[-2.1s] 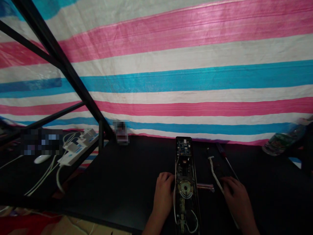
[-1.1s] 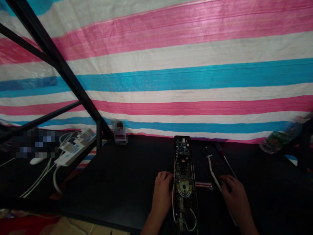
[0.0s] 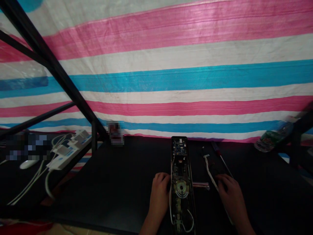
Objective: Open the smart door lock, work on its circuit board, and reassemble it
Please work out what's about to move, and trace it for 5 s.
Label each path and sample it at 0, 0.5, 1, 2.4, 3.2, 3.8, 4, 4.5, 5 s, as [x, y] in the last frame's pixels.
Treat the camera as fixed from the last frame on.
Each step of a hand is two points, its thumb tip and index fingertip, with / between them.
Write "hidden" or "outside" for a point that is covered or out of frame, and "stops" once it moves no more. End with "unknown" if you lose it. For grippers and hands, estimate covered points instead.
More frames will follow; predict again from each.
left hand: [171, 183]/[176, 179] [170, 184]/[176, 180] [171, 183]/[177, 180] [171, 184]/[177, 178] [171, 185]/[177, 179] [171, 185]/[177, 179] [171, 185]/[177, 179] [171, 183]/[175, 177] [163, 175]/[161, 170]
right hand: [218, 181]/[214, 178] [219, 181]/[214, 178] [219, 181]/[214, 178] [218, 181]/[214, 178] [218, 180]/[214, 178] [218, 180]/[214, 178] [219, 180]/[214, 178] [220, 179]/[218, 176] [219, 176]/[221, 178]

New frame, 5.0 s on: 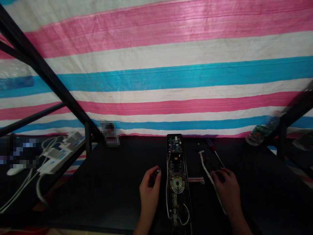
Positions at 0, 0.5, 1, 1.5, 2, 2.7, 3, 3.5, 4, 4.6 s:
brass-colored metal plate: hidden hidden hidden hidden [218, 177] [224, 176] [209, 180] [185, 187] stops
small metal part: [158, 171] [176, 173] [176, 175] [179, 182] [179, 184] [179, 184] [178, 183] [179, 183] [179, 182] [183, 182]
left hand: [159, 174]/[158, 169] [175, 178]/[177, 172] [173, 179]/[176, 173] [176, 186]/[180, 180] [174, 187]/[181, 181] [176, 187]/[180, 182] [174, 188]/[180, 180] [175, 187]/[179, 180] [174, 184]/[178, 179] [179, 184]/[178, 182]
right hand: [213, 171]/[215, 173] [218, 171]/[219, 171] [219, 171]/[220, 170] [218, 171]/[220, 170] [221, 171]/[222, 169] [228, 173]/[228, 168] [212, 177]/[211, 169] [187, 182]/[184, 175] [192, 183]/[189, 176] [191, 184]/[187, 176]

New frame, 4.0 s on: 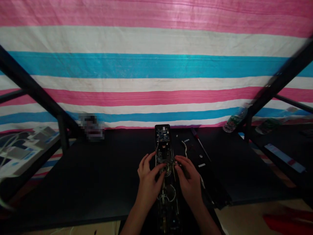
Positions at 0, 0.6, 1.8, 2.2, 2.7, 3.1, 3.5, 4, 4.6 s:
brass-colored metal plate: [174, 172] [173, 172] [164, 178] [165, 174] stops
white connector cable: [190, 163] [190, 163] [190, 163] [190, 163] [190, 163] [190, 163] [190, 163] [190, 163] [197, 168]
left hand: [162, 170]/[166, 165] [167, 169]/[166, 168] [163, 185]/[160, 165] [162, 180]/[162, 166] [155, 179]/[151, 167] [146, 162]/[145, 158] [147, 163]/[146, 158] [145, 161]/[145, 158] [145, 162]/[145, 159]
right hand: [178, 166]/[175, 161] [177, 167]/[174, 161] [166, 170]/[164, 165] [167, 171]/[165, 166] [173, 178]/[175, 163] [176, 172]/[175, 162] [199, 170]/[195, 166] [185, 146]/[187, 145] [182, 133]/[180, 125]

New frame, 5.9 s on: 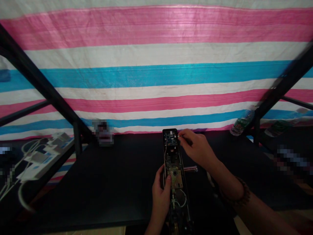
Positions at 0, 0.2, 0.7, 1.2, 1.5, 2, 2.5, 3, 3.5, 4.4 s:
white connector cable: [209, 177] [214, 154] [209, 160] [199, 149] [194, 143] [194, 143] [217, 176] [207, 195] [197, 208] [197, 196]
right hand: [179, 138]/[177, 138] [175, 147]/[175, 149] [176, 144]/[175, 146] [176, 146]/[176, 148] [176, 146]/[176, 148] [176, 144]/[176, 148] [176, 145]/[175, 148] [177, 152]/[174, 147] [170, 158]/[166, 159] [168, 160]/[167, 165]

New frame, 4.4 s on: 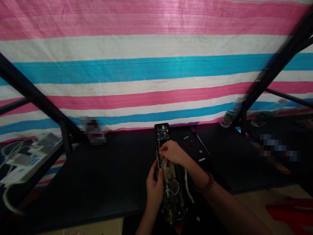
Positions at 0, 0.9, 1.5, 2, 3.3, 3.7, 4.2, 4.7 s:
white connector cable: [187, 183] [186, 187] [186, 188] [186, 190] [186, 181] [185, 179] stops
left hand: [160, 167]/[158, 159] [160, 167]/[158, 160] [160, 168]/[159, 160] [161, 168]/[159, 161] [160, 175]/[157, 166] stops
right hand: [161, 153]/[160, 158] [162, 154]/[158, 156] [163, 155]/[160, 154] [162, 156]/[160, 154] [156, 138]/[155, 139] [157, 139]/[155, 140] [158, 139]/[157, 140] [157, 139]/[157, 141]

